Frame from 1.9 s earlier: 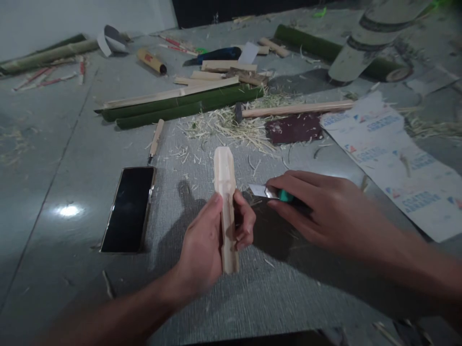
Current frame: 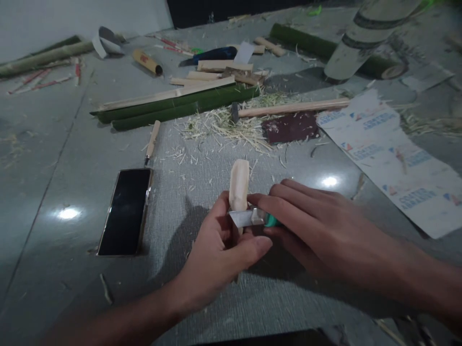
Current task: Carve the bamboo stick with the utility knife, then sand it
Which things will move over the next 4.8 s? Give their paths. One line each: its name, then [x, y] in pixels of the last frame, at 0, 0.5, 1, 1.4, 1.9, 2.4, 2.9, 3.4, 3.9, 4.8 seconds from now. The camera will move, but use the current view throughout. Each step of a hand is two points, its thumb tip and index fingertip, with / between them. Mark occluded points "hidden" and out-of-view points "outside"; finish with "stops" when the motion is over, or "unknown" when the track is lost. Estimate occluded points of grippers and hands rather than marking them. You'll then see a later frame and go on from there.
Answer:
carved bamboo stick: [238, 213] [239, 213] [236, 213] [234, 214] [237, 217] [226, 203] [230, 213] [235, 220] [235, 225] [213, 243]
green and black utility knife: [276, 221] [273, 227] [271, 229] [269, 232] [273, 228] [303, 174] [299, 176] [300, 183] [300, 183] [273, 212]
left hand: [270, 233]/[251, 210] [269, 227]/[250, 218] [260, 224]/[251, 217] [260, 223]/[250, 234] [260, 224]/[254, 237] [216, 187]/[242, 184] [220, 185]/[248, 197] [226, 194]/[252, 210] [224, 195]/[256, 202] [230, 210]/[228, 217]
right hand: [269, 224]/[252, 211] [263, 231]/[257, 222] [260, 236]/[254, 220] [261, 237]/[254, 219] [264, 236]/[258, 220] [289, 178]/[279, 164] [286, 180]/[274, 168] [288, 187]/[270, 175] [289, 186]/[271, 174] [256, 230]/[249, 204]

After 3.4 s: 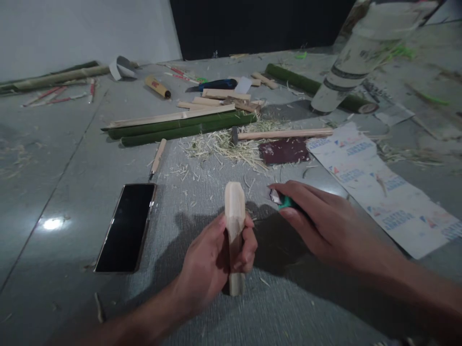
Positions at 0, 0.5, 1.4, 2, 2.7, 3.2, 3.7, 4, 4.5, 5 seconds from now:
carved bamboo stick: [235, 237] [236, 242] [217, 260] [221, 259] [219, 257] [220, 255] [219, 246] [217, 246] [219, 244] [224, 252]
green and black utility knife: [292, 205] [293, 205] [270, 232] [264, 240] [266, 238] [266, 238] [267, 229] [263, 234] [264, 237] [273, 221]
left hand: [227, 213]/[251, 228] [226, 214]/[255, 220] [232, 228]/[230, 235] [259, 244]/[236, 247] [255, 239]/[240, 246] [256, 237]/[242, 242] [249, 226]/[233, 250] [251, 230]/[239, 237] [252, 229]/[240, 245] [253, 231]/[229, 263]
right hand: [282, 208]/[267, 196] [283, 207]/[268, 195] [256, 249]/[249, 223] [257, 250]/[247, 229] [262, 244]/[246, 226] [259, 241]/[244, 227] [260, 232]/[247, 213] [260, 235]/[245, 219] [261, 236]/[248, 219] [267, 225]/[256, 203]

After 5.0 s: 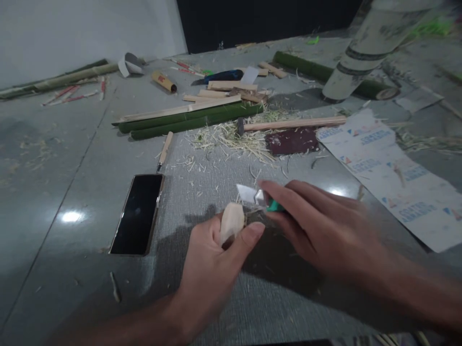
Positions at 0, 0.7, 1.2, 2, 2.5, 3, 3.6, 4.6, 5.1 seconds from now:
carved bamboo stick: [229, 235] [224, 246] [224, 235] [225, 233] [224, 234] [225, 229] [225, 232] [223, 229] [223, 229]
green and black utility knife: [279, 207] [282, 203] [269, 219] [282, 198] [267, 223] [269, 217] [265, 216] [263, 221] [261, 225]
left hand: [258, 216]/[234, 247] [240, 208]/[244, 225] [245, 219]/[233, 201] [256, 219]/[237, 208] [257, 221]/[234, 197] [252, 217]/[241, 207] [245, 218]/[232, 195] [257, 216]/[236, 204] [253, 215]/[243, 200]
right hand: [273, 210]/[262, 189] [271, 205]/[258, 188] [265, 221]/[251, 208] [274, 203]/[263, 185] [264, 224]/[250, 211] [270, 216]/[258, 197] [264, 218]/[250, 205] [264, 221]/[250, 208] [259, 226]/[247, 211]

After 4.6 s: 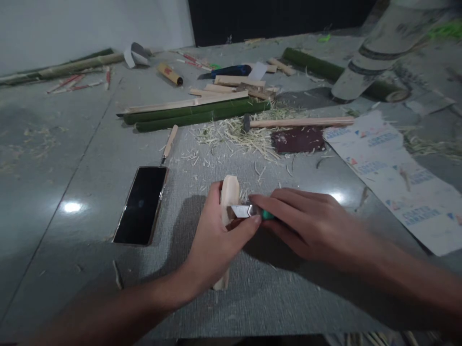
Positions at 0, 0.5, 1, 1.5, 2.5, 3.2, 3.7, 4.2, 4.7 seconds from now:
carved bamboo stick: [227, 223] [227, 223] [223, 227] [224, 214] [215, 196] [216, 195] [211, 196] [216, 255] [216, 243]
green and black utility knife: [271, 215] [269, 218] [291, 189] [288, 193] [275, 249] [284, 208] [290, 196] [318, 218] [310, 215]
dark red sandpaper: [298, 139] [298, 139] [298, 139] [298, 139] [298, 139] [298, 139] [298, 139] [295, 127] [282, 202]
left hand: [261, 212]/[241, 200] [258, 211]/[248, 196] [235, 202]/[237, 194] [220, 181]/[238, 183] [208, 170]/[218, 161] [209, 166]/[220, 159] [215, 164]/[225, 160] [247, 223]/[260, 234] [235, 256]/[239, 229]
right hand: [269, 217]/[255, 204] [263, 221]/[251, 207] [285, 188]/[273, 172] [282, 193]/[268, 177] [263, 247]/[246, 232] [277, 206]/[262, 193] [269, 194]/[271, 179] [305, 133]/[297, 133] [295, 202]/[282, 192]

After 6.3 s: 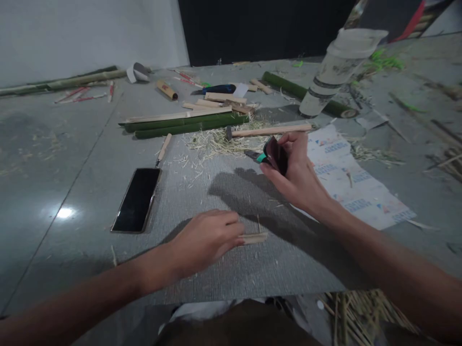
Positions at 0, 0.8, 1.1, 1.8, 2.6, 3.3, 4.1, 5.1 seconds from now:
carved bamboo stick: [235, 240] [190, 178] [204, 212] [212, 198] [215, 202] stops
dark red sandpaper: [275, 155] [275, 156] [275, 157] [261, 171] [248, 185] stops
left hand: [242, 236]/[234, 241] [202, 178]/[194, 188] [218, 210]/[201, 218] [209, 210]/[218, 197] [199, 214]/[220, 196] [191, 221]/[216, 197] [194, 219]/[215, 200] [197, 219]/[217, 201]
right hand: [263, 165]/[275, 143] [263, 167]/[273, 145] [262, 168]/[274, 148] [255, 177]/[249, 168] [247, 194]/[236, 183] [242, 195]/[235, 182] [242, 195]/[234, 185] [241, 194]/[234, 188]

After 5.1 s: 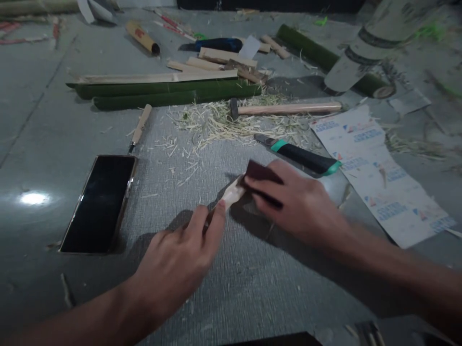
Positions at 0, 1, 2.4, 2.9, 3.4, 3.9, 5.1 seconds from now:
carved bamboo stick: [217, 210] [219, 206] [218, 205] [218, 205] [220, 206] [218, 206] [228, 214]
dark red sandpaper: [263, 183] [246, 194] [241, 201] [241, 202] [274, 180] [279, 198] [261, 237]
left hand: [192, 234]/[218, 206] [195, 228]/[218, 204] [195, 229]/[218, 205] [199, 226]/[218, 203] [201, 224]/[218, 202] [197, 224]/[219, 203] [230, 235]/[231, 248]
right hand: [254, 200]/[241, 188] [250, 203]/[236, 191] [248, 205]/[234, 195] [250, 204]/[236, 196] [259, 194]/[251, 178] [276, 176]/[254, 172] [255, 235]/[259, 238]

